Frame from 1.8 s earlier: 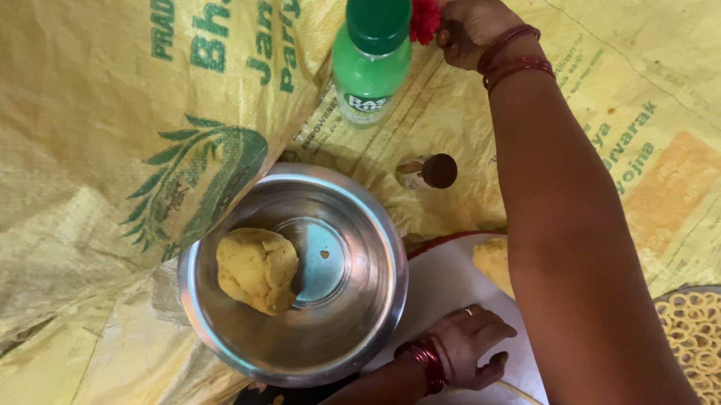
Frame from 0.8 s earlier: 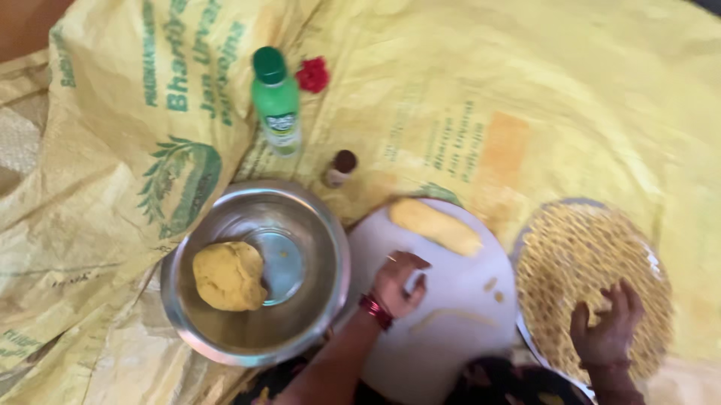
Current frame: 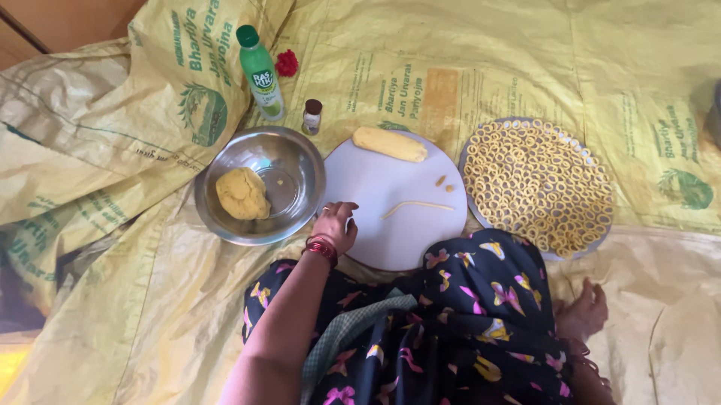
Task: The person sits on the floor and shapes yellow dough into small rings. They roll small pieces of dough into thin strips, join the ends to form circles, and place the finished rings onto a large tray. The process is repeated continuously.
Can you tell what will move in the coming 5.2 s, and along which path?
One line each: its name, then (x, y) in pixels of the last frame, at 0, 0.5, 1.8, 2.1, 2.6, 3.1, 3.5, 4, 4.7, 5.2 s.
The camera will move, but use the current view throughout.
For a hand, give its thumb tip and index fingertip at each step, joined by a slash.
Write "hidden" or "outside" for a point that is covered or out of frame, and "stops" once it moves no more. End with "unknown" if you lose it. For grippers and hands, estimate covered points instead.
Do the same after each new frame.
thin yellow dough strip: (415, 204) (415, 204) (415, 204) (415, 204) (415, 204) (415, 204) (415, 204) (400, 169) (381, 186) (393, 178)
left hand: (350, 222)/(355, 208) (355, 207)/(352, 199) (421, 271)/(426, 264) (421, 272)/(427, 261) (416, 244)/(425, 224) (349, 192)/(355, 180) (341, 192)/(344, 179) (342, 192)/(345, 178) (334, 177)/(336, 163) (316, 175)/(316, 162)
right hand: (560, 297)/(589, 274) (563, 299)/(602, 288) (578, 297)/(607, 290) (569, 297)/(606, 295) (576, 306)/(623, 304) (578, 249)/(603, 236) (444, 167)/(447, 158) (406, 179)/(403, 162) (379, 160)/(375, 151) (355, 225)/(364, 188)

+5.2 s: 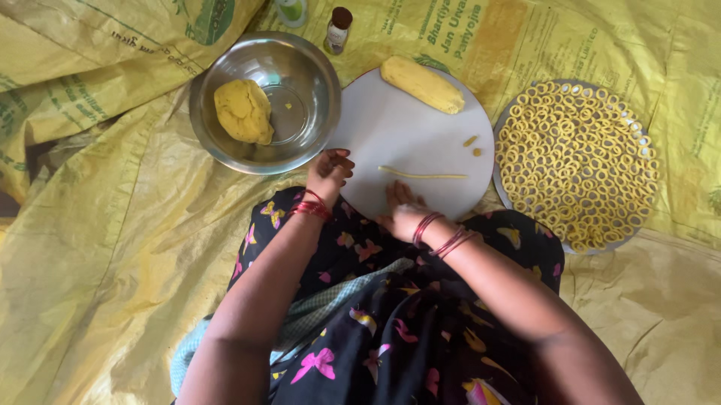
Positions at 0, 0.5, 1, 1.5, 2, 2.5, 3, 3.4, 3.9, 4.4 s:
thin yellow dough strip: (421, 175) (425, 170) (427, 171) (419, 184) (421, 174) (420, 179) (417, 187) (416, 188) (422, 179) (417, 193)
left hand: (346, 163)/(347, 152) (328, 150)/(337, 150) (331, 148)/(339, 149) stops
right hand: (378, 218)/(390, 184) (374, 193)/(391, 158) (371, 179)/(391, 151) (362, 213)/(379, 182) (363, 200)/(378, 166) (362, 198)/(371, 169) (366, 211)/(371, 180) (372, 217)/(381, 184) (367, 206)/(380, 169) (396, 238)/(403, 202)

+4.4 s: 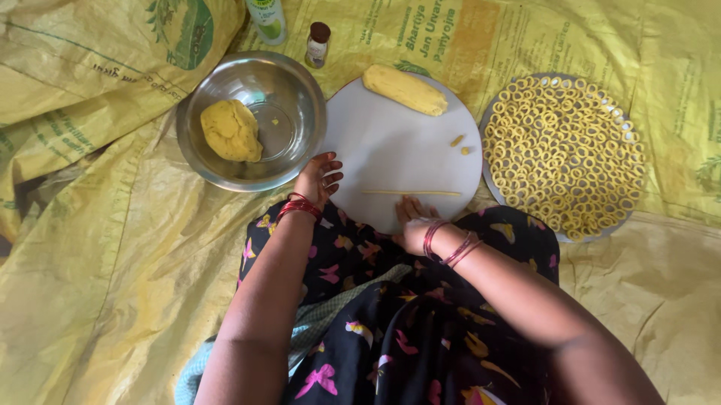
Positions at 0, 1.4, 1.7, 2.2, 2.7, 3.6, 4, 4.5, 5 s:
thin yellow dough strip: (411, 192) (414, 168) (413, 187) (413, 169) (411, 184) (411, 183) (412, 169) (410, 182) (412, 170)
right hand: (394, 238)/(398, 202) (383, 191)/(403, 157) (380, 224)/(402, 193) (388, 186)/(413, 155) (394, 220)/(413, 187) (397, 211)/(421, 180) (405, 179)/(430, 150) (403, 206)/(429, 177) (411, 188)/(437, 158)

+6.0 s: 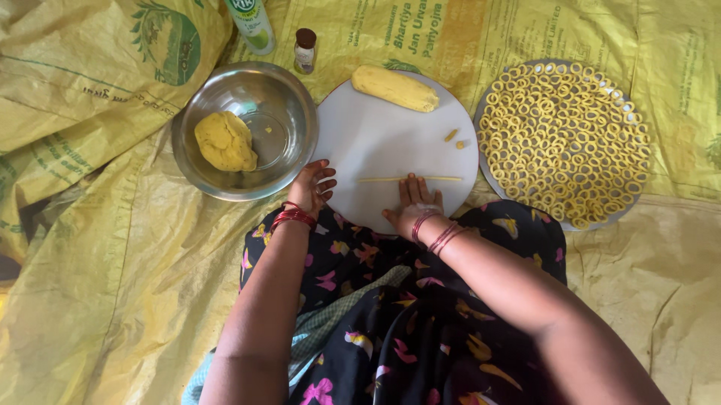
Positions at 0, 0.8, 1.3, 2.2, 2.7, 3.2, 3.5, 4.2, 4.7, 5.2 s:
thin yellow dough strip: (410, 178) (407, 179) (406, 180) (408, 175) (400, 193) (420, 190) (401, 188) (392, 182) (387, 179) (387, 178)
left hand: (318, 163)/(326, 163) (320, 162)/(328, 162) (319, 163)/(328, 163) (320, 164)/(328, 165) (344, 175)/(347, 178) (385, 194)/(387, 188) (387, 192)/(383, 189) (387, 189)/(387, 186) (375, 167)/(379, 169) (373, 167)/(379, 169)
right hand: (385, 213)/(403, 180) (370, 215)/(385, 181) (367, 217)/(380, 182) (352, 204)/(361, 170) (443, 152)/(434, 141) (451, 144)/(447, 138) (409, 183)/(401, 166) (395, 186)/(388, 179) (403, 178)/(395, 166) (397, 181)/(391, 176)

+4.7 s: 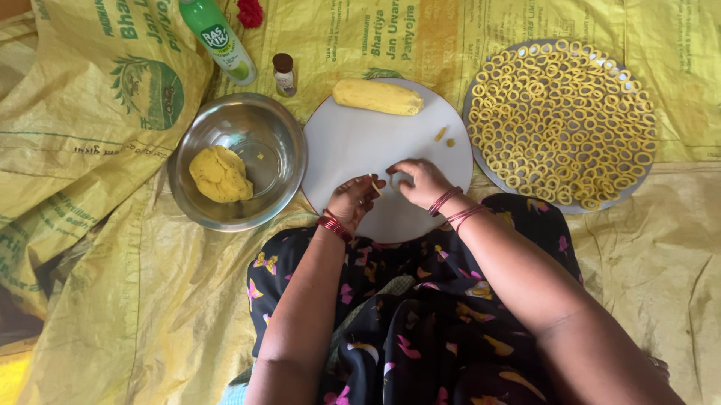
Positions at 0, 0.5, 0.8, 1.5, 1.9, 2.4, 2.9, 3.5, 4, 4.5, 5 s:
small yellow dough ring: hidden hidden hidden hidden (362, 184) (357, 184) (354, 186) (356, 180) (371, 183) (385, 186) (540, 141)
left hand: (369, 178)/(374, 178) (367, 177)/(374, 179) (378, 188)/(382, 190) (356, 176)/(370, 178) (343, 166)/(371, 180) (347, 173)/(355, 187) (343, 170)/(355, 176) (353, 179)/(355, 181) (384, 199)/(383, 197) (342, 168)/(348, 172) (342, 174)/(352, 185)
right hand: (399, 182)/(390, 173) (395, 187)/(389, 182) (390, 181)/(386, 167) (387, 194)/(360, 176) (400, 175)/(392, 146) (402, 173)/(396, 153) (400, 174)/(394, 158) (401, 176)/(394, 161) (390, 173)/(377, 192) (391, 177)/(382, 175) (537, 138)/(540, 129)

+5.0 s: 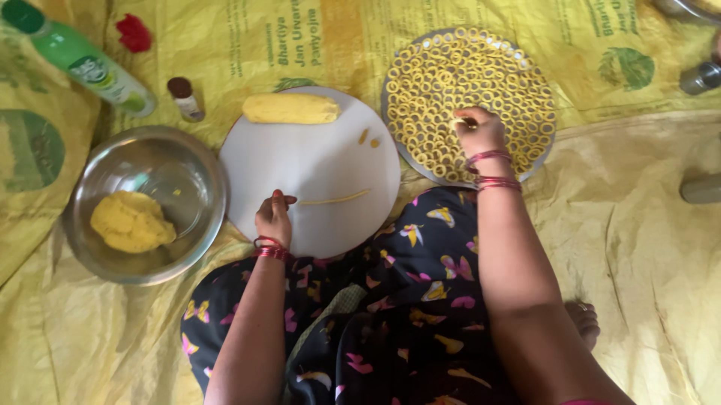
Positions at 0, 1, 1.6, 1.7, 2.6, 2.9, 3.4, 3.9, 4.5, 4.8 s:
thin yellow dough strip: (336, 200) (336, 200) (329, 201) (327, 199) (320, 185) (323, 184) (315, 189) (313, 194) stops
left hand: (276, 192)/(290, 200) (286, 199)/(284, 189) (306, 207)/(303, 199) (306, 206)/(303, 201) (317, 208)/(322, 203) (313, 201)/(317, 201) (308, 198)/(306, 194) (312, 198)/(309, 190) stops
right hand: (457, 121)/(457, 113) (471, 121)/(472, 111) (352, 181)/(346, 171) (350, 191)/(341, 181) (327, 187)/(320, 179) (326, 184)/(327, 179) (323, 190)/(320, 186) (319, 197)/(318, 188) (317, 199)/(317, 186) (319, 195)/(319, 182)

